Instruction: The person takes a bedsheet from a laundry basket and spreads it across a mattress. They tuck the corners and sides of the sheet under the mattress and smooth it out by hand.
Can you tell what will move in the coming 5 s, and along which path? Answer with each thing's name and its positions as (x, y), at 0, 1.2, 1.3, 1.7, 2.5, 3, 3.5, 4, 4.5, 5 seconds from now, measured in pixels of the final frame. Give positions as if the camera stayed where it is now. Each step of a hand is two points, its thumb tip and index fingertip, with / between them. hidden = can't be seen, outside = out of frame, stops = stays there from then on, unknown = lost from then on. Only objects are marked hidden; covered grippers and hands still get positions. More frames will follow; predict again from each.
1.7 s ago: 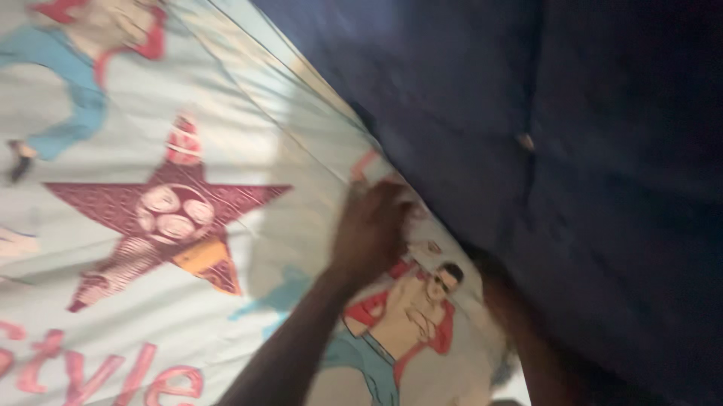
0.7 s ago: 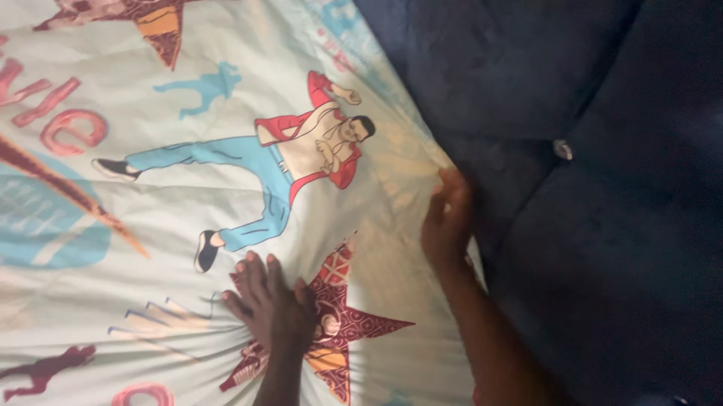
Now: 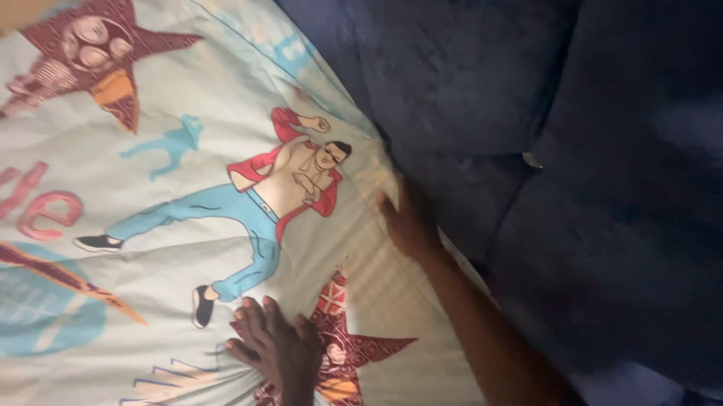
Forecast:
light blue patterned bedsheet: (198, 214) (207, 107) (205, 96) (243, 57) (162, 160) (1, 296) outside outside outside outside
left hand: (303, 318)/(267, 302) (289, 209)/(257, 186) (287, 185)/(253, 159) (194, 4)/outside (329, 285)/(325, 259) (122, 326)/(85, 295) outside outside outside outside
right hand: (386, 192)/(396, 180) (391, 192)/(427, 165) (400, 148)/(433, 125) (412, 90)/(450, 60) (378, 232)/(416, 214) (234, 292)/(251, 254) outside outside/(12, 339) outside outside

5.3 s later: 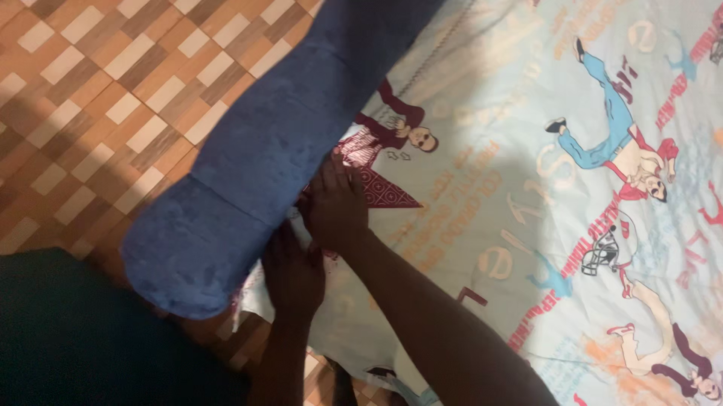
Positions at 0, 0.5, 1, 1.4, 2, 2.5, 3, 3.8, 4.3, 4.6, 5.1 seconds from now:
light blue patterned bedsheet: (531, 203) (591, 160) (586, 95) (584, 82) (581, 115) outside outside outside outside outside outside
left hand: (316, 239)/(286, 225) (349, 241)/(326, 206) (441, 7)/outside outside outside outside outside outside outside outside outside
right hand: (296, 199)/(311, 169) (301, 192)/(307, 162) (399, 76)/(425, 47) (431, 29)/(433, 38) (435, 26)/(426, 28) outside outside outside outside outside outside

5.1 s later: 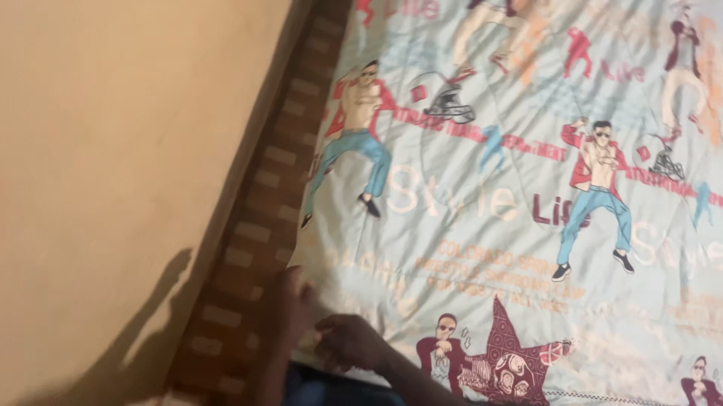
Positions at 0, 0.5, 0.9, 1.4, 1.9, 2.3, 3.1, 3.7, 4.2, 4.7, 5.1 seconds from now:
light blue patterned bedsheet: (520, 186) (552, 193) (521, 183) (482, 161) (477, 131) (508, 53) outside outside outside outside outside
left hand: (311, 286)/(300, 270) (351, 216)/(323, 209) (309, 175)/(306, 181) (295, 146)/(293, 155) (321, 117)/(309, 124) (328, 55)/(319, 66) outside outside outside outside outside
right hand: (325, 338)/(322, 335) (486, 241)/(514, 222) (436, 201)/(467, 188) (415, 180)/(442, 176) (419, 176)/(446, 170) (436, 123)/(455, 113) (436, 2)/outside outside outside outside outside

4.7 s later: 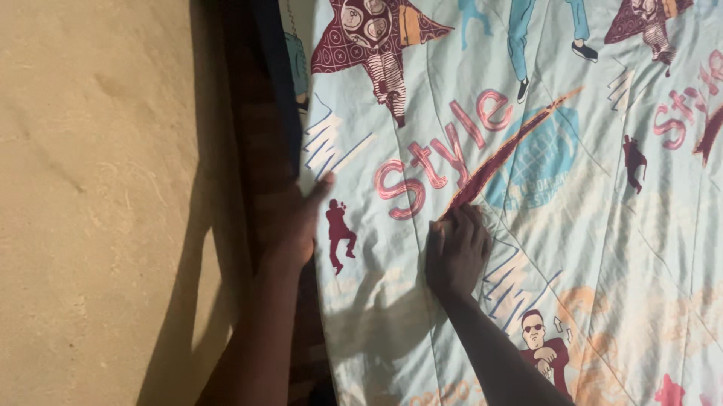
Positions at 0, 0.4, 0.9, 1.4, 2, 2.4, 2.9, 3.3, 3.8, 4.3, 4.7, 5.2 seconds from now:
light blue patterned bedsheet: (520, 203) (525, 196) (544, 137) (535, 64) (523, 32) outside outside outside outside outside outside outside
left hand: (331, 179)/(325, 173) (312, 180)/(286, 180) (346, 170)/(314, 172) (309, 159)/(291, 165) outside/(296, 2) outside outside outside (266, 18)/(263, 44) (259, 14)/(261, 48) (260, 33)/(259, 59) (265, 34)/(262, 55)
right hand: (434, 226)/(457, 208) (436, 212)/(462, 185) (436, 208)/(460, 181) (459, 180)/(461, 183) (476, 129)/(469, 152) (403, 8)/outside (414, 16)/outside outside outside outside outside outside

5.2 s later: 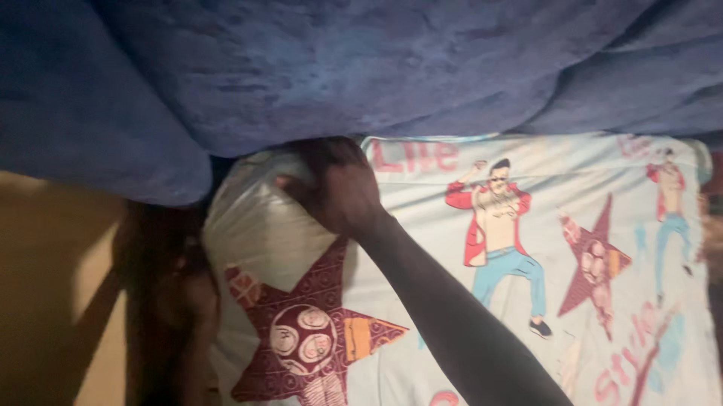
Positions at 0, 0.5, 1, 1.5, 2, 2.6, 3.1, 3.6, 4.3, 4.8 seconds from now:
light blue patterned bedsheet: (469, 276) (445, 281) (446, 279) (439, 287) (440, 285) (445, 287) (463, 291) (428, 291) (447, 377) outside
left hand: (192, 248)/(187, 261) (179, 260)/(174, 265) (182, 251)/(181, 274) (175, 246)/(160, 274) (179, 245)/(173, 265) (182, 237)/(178, 251) (189, 242)/(189, 254) (187, 236)/(189, 247) (193, 349)/(193, 351) outside
right hand: (292, 178)/(306, 138) (371, 139)/(378, 138) (390, 166)/(405, 132) (381, 152)/(384, 132) (363, 147)/(364, 141) (271, 193)/(284, 156) (219, 182)/(227, 164) (408, 157)/(416, 143) outside outside

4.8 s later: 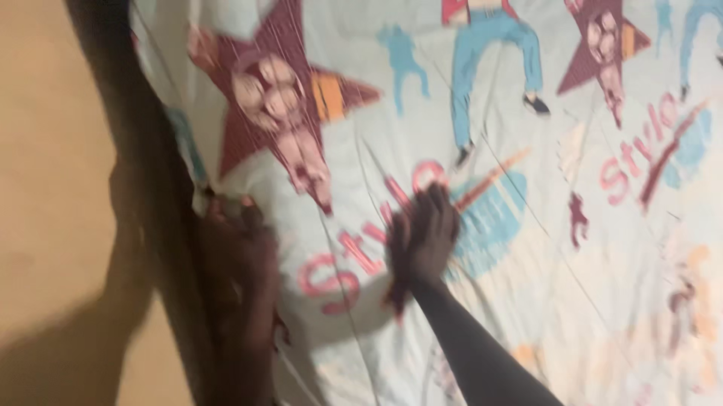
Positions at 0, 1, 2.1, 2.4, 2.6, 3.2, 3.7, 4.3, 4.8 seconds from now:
light blue patterned bedsheet: (474, 197) (486, 317) (486, 405) outside outside outside outside outside outside
left hand: (224, 195)/(201, 186) (252, 341)/(244, 326) outside outside outside outside outside outside outside
right hand: (398, 216)/(423, 192) (359, 318)/(389, 279) outside outside outside outside outside outside outside

